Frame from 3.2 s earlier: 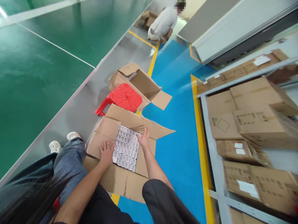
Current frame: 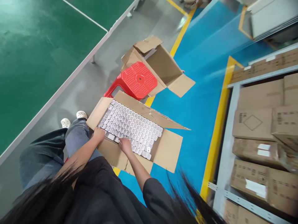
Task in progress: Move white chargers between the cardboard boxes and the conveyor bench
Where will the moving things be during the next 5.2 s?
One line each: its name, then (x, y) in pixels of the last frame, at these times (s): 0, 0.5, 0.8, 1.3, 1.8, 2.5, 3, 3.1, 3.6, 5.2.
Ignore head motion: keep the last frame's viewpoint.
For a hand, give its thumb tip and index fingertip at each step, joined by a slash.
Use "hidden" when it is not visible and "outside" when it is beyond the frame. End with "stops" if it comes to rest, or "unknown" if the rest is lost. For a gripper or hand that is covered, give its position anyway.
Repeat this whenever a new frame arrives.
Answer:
bunch of three white chargers: hidden hidden hidden (109, 136) (106, 133) (102, 129) (105, 133) (106, 134) hidden (109, 135)
right hand: (121, 141)/(120, 139) (117, 142)/(120, 141) (115, 142)/(118, 141) (110, 138)/(113, 136) unknown

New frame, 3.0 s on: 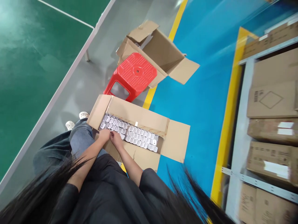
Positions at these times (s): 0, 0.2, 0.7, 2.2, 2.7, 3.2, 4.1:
bunch of three white chargers: (109, 131) (110, 132) hidden (113, 133) (97, 138) hidden hidden
row of five white chargers: hidden hidden hidden (130, 138) (113, 142) (27, 156) outside
right hand: (111, 135)/(109, 132) (114, 137)/(112, 131) (119, 136)/(123, 137) (126, 138)/(140, 137) unknown

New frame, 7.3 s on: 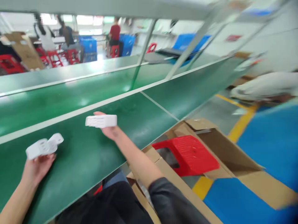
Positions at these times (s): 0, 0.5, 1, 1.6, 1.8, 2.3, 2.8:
bunch of three white chargers: hidden hidden (41, 155) (58, 168) (59, 166) (62, 166) (64, 167)

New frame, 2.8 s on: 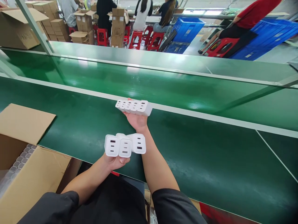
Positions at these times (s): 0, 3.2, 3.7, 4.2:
bunch of three white chargers: (125, 145) (82, 118) stops
row of five white chargers: (134, 106) hidden hidden (128, 109)
left hand: (122, 143)/(122, 146) (79, 122)/(78, 119) stops

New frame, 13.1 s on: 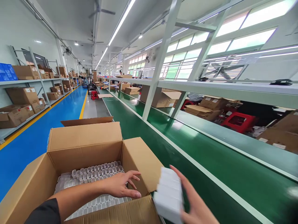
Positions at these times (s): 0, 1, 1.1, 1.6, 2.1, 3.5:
row of five white chargers: (169, 195) (109, 185) (108, 183) (109, 186) (110, 187) (77, 190)
right hand: (162, 196)/(163, 166) (113, 195)/(107, 170) (112, 196)/(107, 171) (114, 194)/(108, 170) (115, 195)/(110, 171) (82, 190)/(74, 198)

